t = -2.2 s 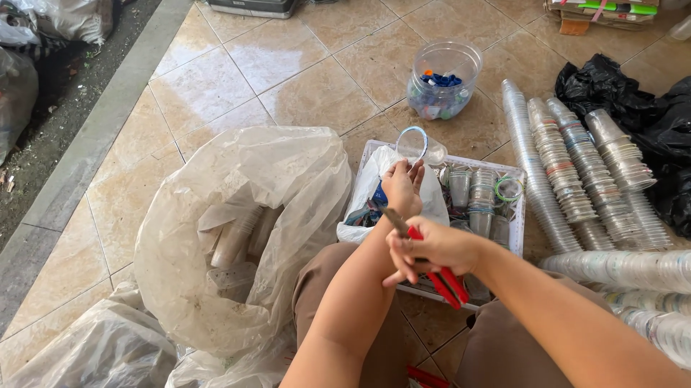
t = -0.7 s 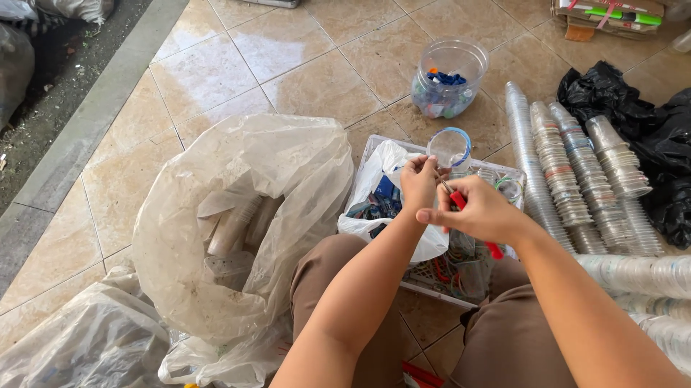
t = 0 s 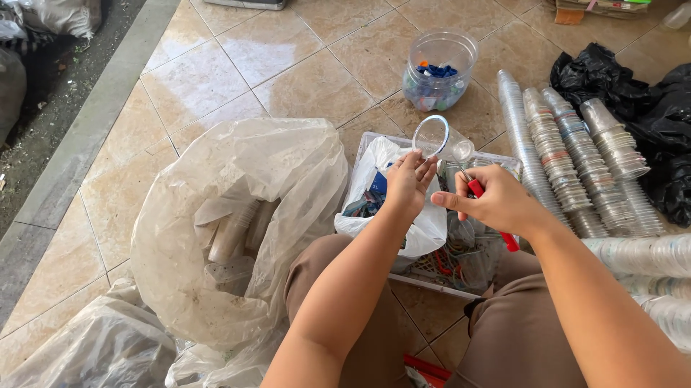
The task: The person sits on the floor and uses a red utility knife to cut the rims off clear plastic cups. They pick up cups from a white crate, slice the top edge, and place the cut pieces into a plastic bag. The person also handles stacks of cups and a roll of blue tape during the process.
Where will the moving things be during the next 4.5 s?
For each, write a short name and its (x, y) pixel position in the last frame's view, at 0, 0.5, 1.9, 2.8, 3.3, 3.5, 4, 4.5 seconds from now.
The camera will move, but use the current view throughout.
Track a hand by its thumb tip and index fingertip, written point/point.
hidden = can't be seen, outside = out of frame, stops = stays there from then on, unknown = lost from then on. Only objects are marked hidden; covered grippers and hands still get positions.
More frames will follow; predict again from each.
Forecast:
red utility knife: (484, 200) (558, 190) (508, 210) (496, 194) (475, 183) (473, 181) (468, 181) (463, 178)
clear plastic cup with blue rim: (436, 140) (466, 139) (450, 157) (422, 161) (428, 162) (428, 161) (423, 158) (419, 157)
left hand: (417, 149)/(413, 152) (450, 157)/(444, 153) (463, 158)/(463, 153) (438, 154)/(403, 167) (455, 161)/(417, 170) (455, 159)/(422, 167) (449, 153)/(429, 163) (439, 149)/(434, 159)
right hand: (438, 200)/(466, 213) (515, 161)/(517, 169) (472, 181)/(479, 185) (486, 191)/(483, 187) (480, 188)/(489, 194) (479, 185)/(490, 192) (472, 186)/(481, 194) (467, 181)/(474, 188)

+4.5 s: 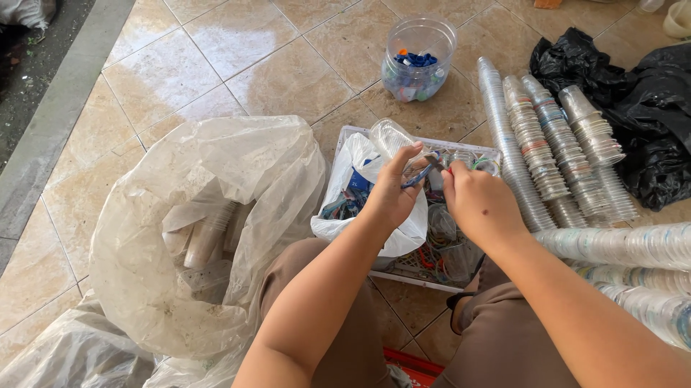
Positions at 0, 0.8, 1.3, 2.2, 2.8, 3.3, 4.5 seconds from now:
red utility knife: (445, 170) (452, 173) (451, 176) (449, 186) (464, 178) (483, 178) (483, 232)
clear plastic cup with blue rim: (399, 150) (404, 155) (399, 150) (409, 146) (439, 147) (459, 150) (459, 134)
left hand: (419, 142)/(415, 151) (421, 143)/(427, 156) (413, 140)/(420, 150) (407, 137)/(432, 150) (405, 147)/(378, 126) (455, 179)/(455, 173) (443, 162)/(447, 170)
right hand: (449, 174)/(457, 180) (458, 177)/(464, 185) (454, 182)/(462, 196) (432, 185)/(431, 172) (448, 176)/(452, 174) (471, 179)/(467, 180) (473, 183)/(468, 190)

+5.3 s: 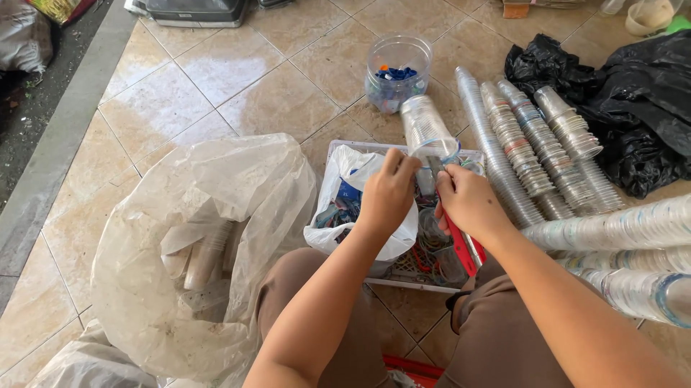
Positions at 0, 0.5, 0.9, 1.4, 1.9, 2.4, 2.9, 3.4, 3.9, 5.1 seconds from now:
red utility knife: (456, 221) (451, 217) (453, 222) (463, 224) (465, 227) (465, 223) (481, 217) (483, 209) (468, 208) (479, 232)
clear plastic cup with blue rim: (428, 130) (413, 133) (413, 128) (423, 128) (430, 132) (435, 137) (429, 134) (450, 150) (438, 160) (421, 199)
left hand: (412, 166)/(417, 170) (417, 164)/(422, 168) (419, 158)/(422, 162) (424, 161)/(428, 164) (428, 166)/(432, 167) (436, 172)/(439, 174) (423, 163)/(427, 165) (438, 179)/(434, 179) (422, 167)/(424, 172) (390, 183)/(418, 188)
right hand: (439, 178)/(436, 202) (439, 169)/(432, 195) (444, 173)/(431, 193) (452, 172)/(441, 192) (452, 177)/(442, 196) (455, 173)/(444, 191) (469, 160)/(464, 174) (457, 170)/(465, 181) (453, 176)/(459, 175) (438, 208)/(463, 210)

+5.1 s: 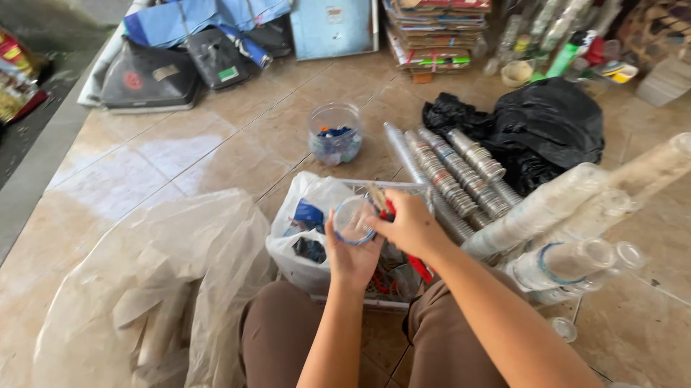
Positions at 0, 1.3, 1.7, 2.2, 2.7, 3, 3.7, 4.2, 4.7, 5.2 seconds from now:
red utility knife: (402, 235) (399, 233) (405, 263) (394, 293) (421, 275) (419, 276) (418, 279) (421, 282) (425, 283) (433, 282)
clear plastic cup with blue rim: (356, 219) (352, 223) (355, 238) (330, 249) (339, 250) (340, 247) (347, 247) (351, 247) (360, 250) (364, 252)
left hand: (329, 209)/(354, 212) (337, 203)/(364, 214) (334, 222)/(363, 225) (338, 252)/(315, 223) (341, 258)/(322, 225) (343, 255)/(326, 227) (350, 252)/(332, 227) (355, 254)/(335, 226) (368, 256)/(345, 231) (372, 258)/(351, 232)
right hand: (368, 221)/(387, 220) (384, 244)/(378, 231) (385, 275)/(379, 264) (380, 302)/(379, 279) (393, 289)/(391, 262) (392, 289)/(390, 263) (392, 284)/(391, 262) (397, 287)/(396, 266) (400, 286)/(400, 266) (403, 283)/(404, 262)

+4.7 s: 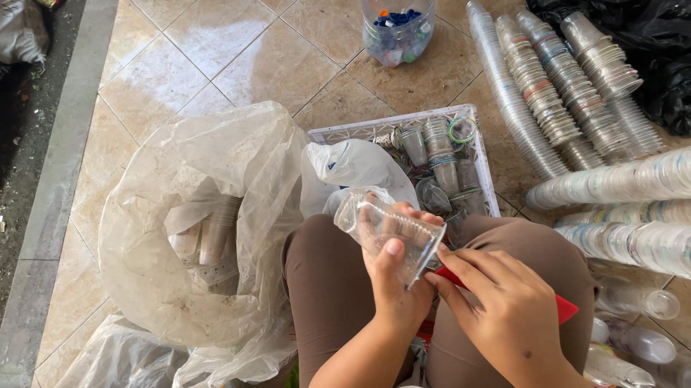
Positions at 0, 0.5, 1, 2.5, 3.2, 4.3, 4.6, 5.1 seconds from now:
red utility knife: (475, 283) (486, 287) (490, 290) (486, 284) (482, 313) (503, 286) (431, 265) (390, 207)
clear plastic cup with blue rim: (390, 230) (395, 231) (382, 234) (380, 228) (418, 284) (327, 270) (276, 279) (283, 290)
left hand: (398, 244)/(374, 196) (403, 248)/(383, 196) (382, 247)/(369, 197) (373, 228)/(395, 209) (398, 252)/(431, 258) (302, 252)/(332, 239) (249, 267)/(266, 256) (253, 281)/(274, 267)
right hand: (439, 278)/(443, 254) (443, 277)/(448, 253) (446, 287)/(453, 259) (445, 280)/(454, 254) (457, 321)/(448, 288) (467, 256)/(461, 253) (416, 235)/(413, 234) (377, 202)/(379, 206)

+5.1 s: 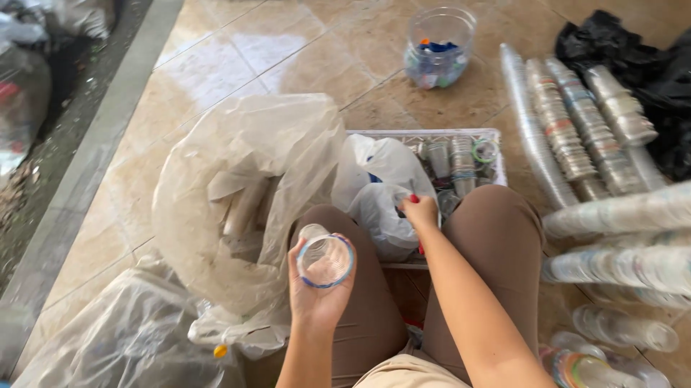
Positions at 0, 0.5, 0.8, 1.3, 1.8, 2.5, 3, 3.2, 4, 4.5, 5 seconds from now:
red utility knife: (416, 210) (430, 205) (435, 207) (454, 226) (448, 281) (463, 265) (511, 252) (569, 255) outside outside outside
clear plastic cup with blue rim: (323, 257) (368, 176) (376, 166) (412, 159) (417, 159) (435, 162) (449, 154) (479, 142) outside outside outside
left hand: (299, 243)/(317, 235) (348, 164)/(366, 171) (356, 155)/(371, 164) (395, 143)/(407, 154) (403, 147)/(397, 172) (422, 148)/(431, 150) (438, 133)/(444, 146) (473, 119)/(477, 129) outside outside outside
right hand: (405, 204)/(405, 208) (417, 180)/(417, 176) (419, 183)/(417, 177) (439, 201)/(433, 191) (447, 277)/(419, 276) (439, 265)/(423, 258) (473, 232)/(468, 213) (539, 228)/(533, 207) outside outside outside

